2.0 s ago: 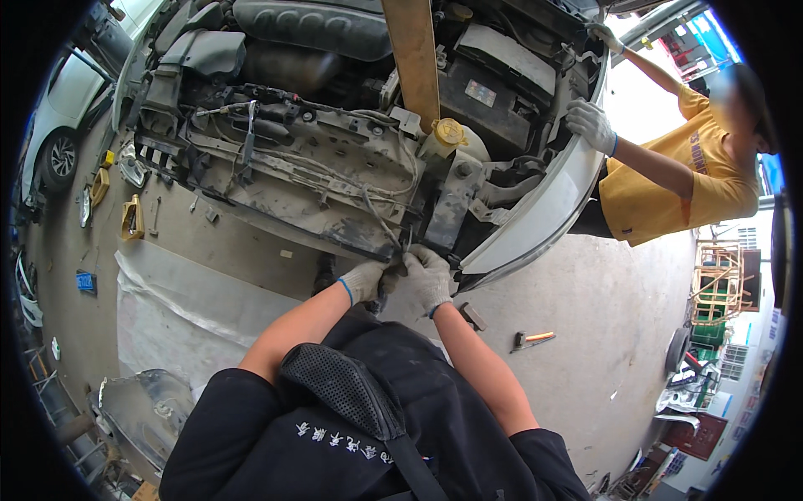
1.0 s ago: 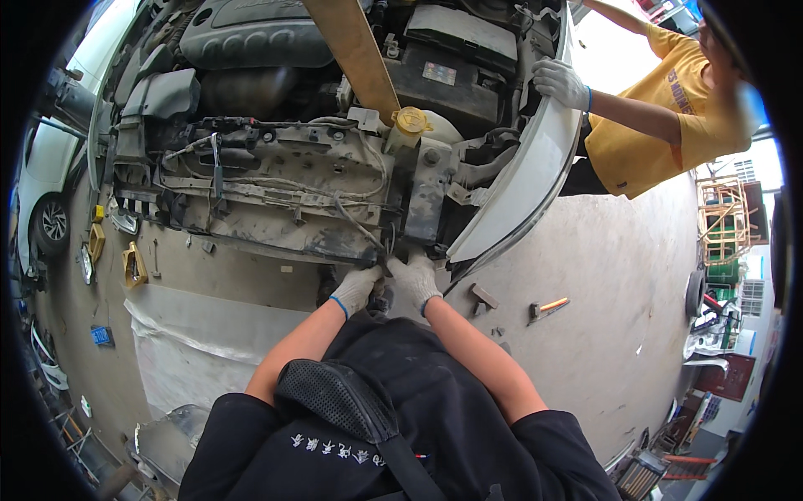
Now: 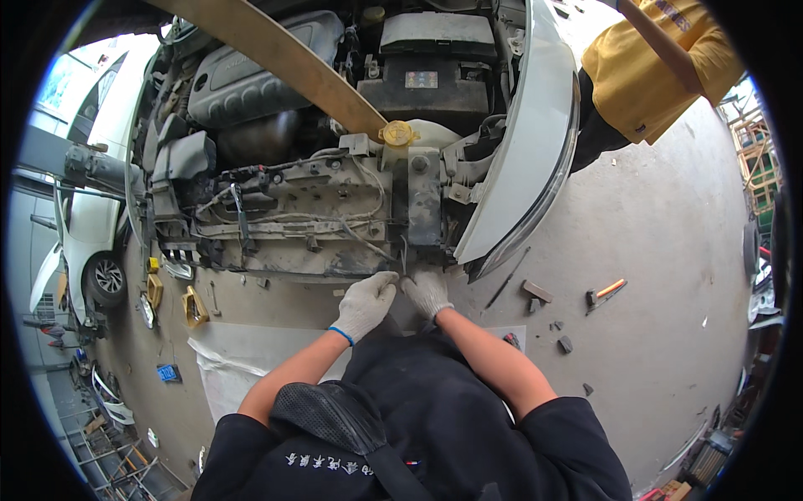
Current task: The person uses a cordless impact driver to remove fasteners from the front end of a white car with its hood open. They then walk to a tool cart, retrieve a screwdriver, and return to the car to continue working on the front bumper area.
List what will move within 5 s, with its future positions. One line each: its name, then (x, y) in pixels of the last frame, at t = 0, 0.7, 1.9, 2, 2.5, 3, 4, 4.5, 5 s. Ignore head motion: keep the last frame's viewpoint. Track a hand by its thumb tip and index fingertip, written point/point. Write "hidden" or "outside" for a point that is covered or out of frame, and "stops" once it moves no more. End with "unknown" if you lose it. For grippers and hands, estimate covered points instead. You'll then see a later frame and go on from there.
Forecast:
white zip tie: (404, 259) (400, 247) (397, 255) (400, 259) (397, 251) (358, 224) (354, 232) hidden hidden
left hand: (390, 285)/(392, 276) (406, 260)/(404, 268) (386, 258)/(378, 260) (388, 263)/(380, 265) (388, 261)/(380, 262) (373, 237)/(369, 233) (372, 236)/(363, 239) (381, 239)/(375, 235) (388, 244)/(389, 237)
right hand: (402, 275)/(409, 280) (404, 275)/(403, 281) (421, 259)/(420, 260) (422, 256)/(422, 256) (417, 265)/(414, 266) (397, 259)/(389, 252) (386, 263)/(381, 258) (399, 259)/(387, 253) (400, 275)/(404, 269)

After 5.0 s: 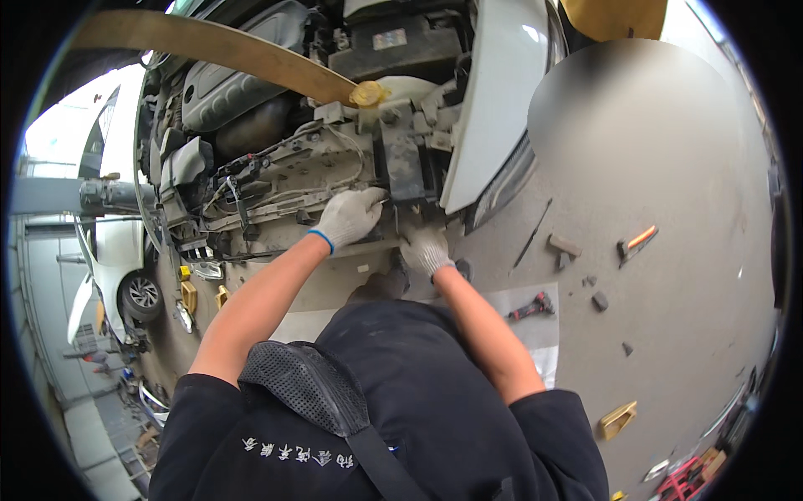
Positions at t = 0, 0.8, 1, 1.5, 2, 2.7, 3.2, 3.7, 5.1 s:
white zip tie: hidden (417, 218) (411, 216) (415, 217) (451, 226) hidden hidden hidden hidden
left hand: (378, 206)/(380, 200) (372, 226)/(381, 221) (371, 227)/(380, 222) (370, 226)/(381, 221) (343, 321)/(346, 318) (331, 393)/(338, 390) (379, 429)/(386, 430) (261, 400)/(268, 400) (218, 341)/(222, 339)
right hand: (401, 239)/(406, 232) (413, 220)/(408, 220) (408, 218)/(402, 216) (417, 225)/(417, 222) (501, 281)/(499, 283) (402, 263)/(409, 259) (341, 292)/(349, 286) (238, 297)/(243, 292) (241, 302)/(242, 300)

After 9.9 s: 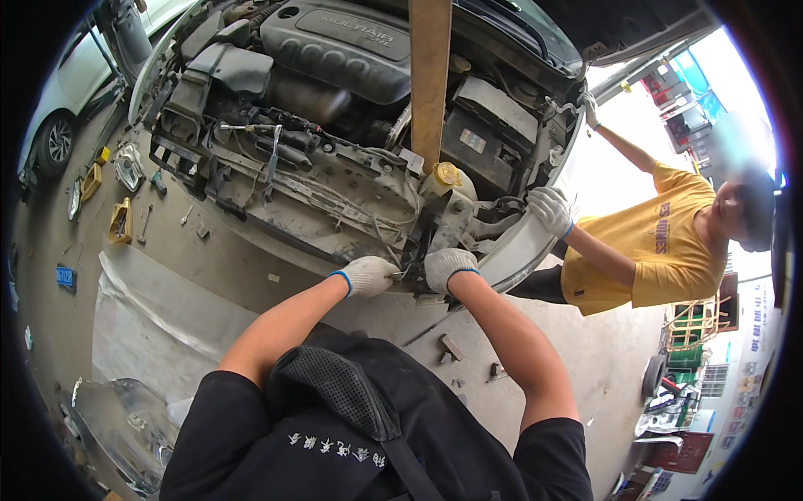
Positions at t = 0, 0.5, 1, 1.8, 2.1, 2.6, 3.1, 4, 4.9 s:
black-handled scissors: (412, 267) (421, 288) (387, 274) (388, 283) (397, 330) (309, 310) (159, 286) (89, 252) (68, 199)
white zip tie: (401, 273) (409, 272) (399, 268) (361, 299) (293, 281) hidden hidden hidden hidden
left hand: (389, 281)/(397, 277) (390, 281)/(397, 287) (384, 282)/(386, 287) (349, 294)/(353, 294) (271, 287)/(271, 283) (227, 346)/(225, 334) (164, 318)/(173, 327) (93, 255)/(102, 267) (69, 206)/(72, 212)
right hand: (435, 275)/(435, 273) (413, 293)/(424, 298) (390, 275)/(393, 277) (385, 291)/(391, 287) (394, 326)/(400, 326) (298, 301)/(302, 309) (150, 276)/(167, 268) (85, 253)/(92, 246) (65, 202)/(72, 199)

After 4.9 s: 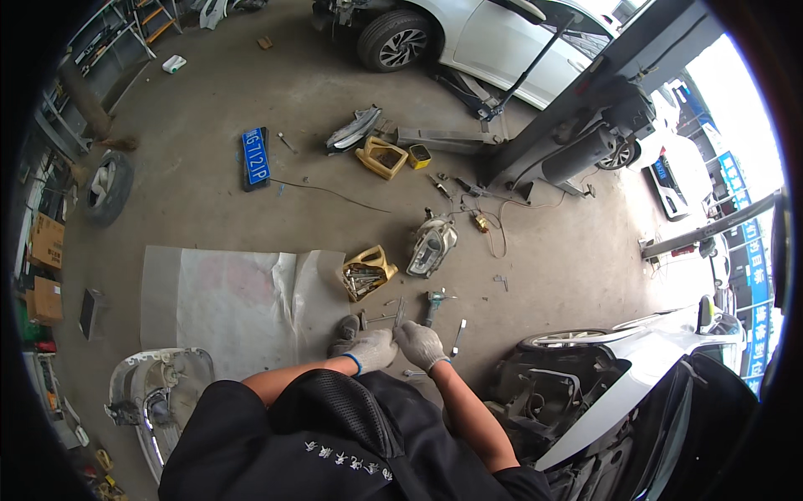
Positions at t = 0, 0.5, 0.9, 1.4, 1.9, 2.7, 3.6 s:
black-handled scissors: (398, 318) (395, 297) hidden hidden hidden hidden hidden
small blue-handled screwdriver: hidden hidden hidden (345, 281) (407, 258) hidden (418, 472)
left hand: (394, 343)/(385, 343) (385, 323)/(378, 331) (296, 306)/(297, 319) (349, 263)/(352, 271) (417, 245)/(413, 256) (340, 310)/(334, 317) (440, 472)/(426, 463)
right hand: (396, 329)/(404, 336) (389, 297)/(388, 304) (392, 299)/(397, 302) (401, 319)/(400, 317) (409, 329)/(421, 304) outside outside

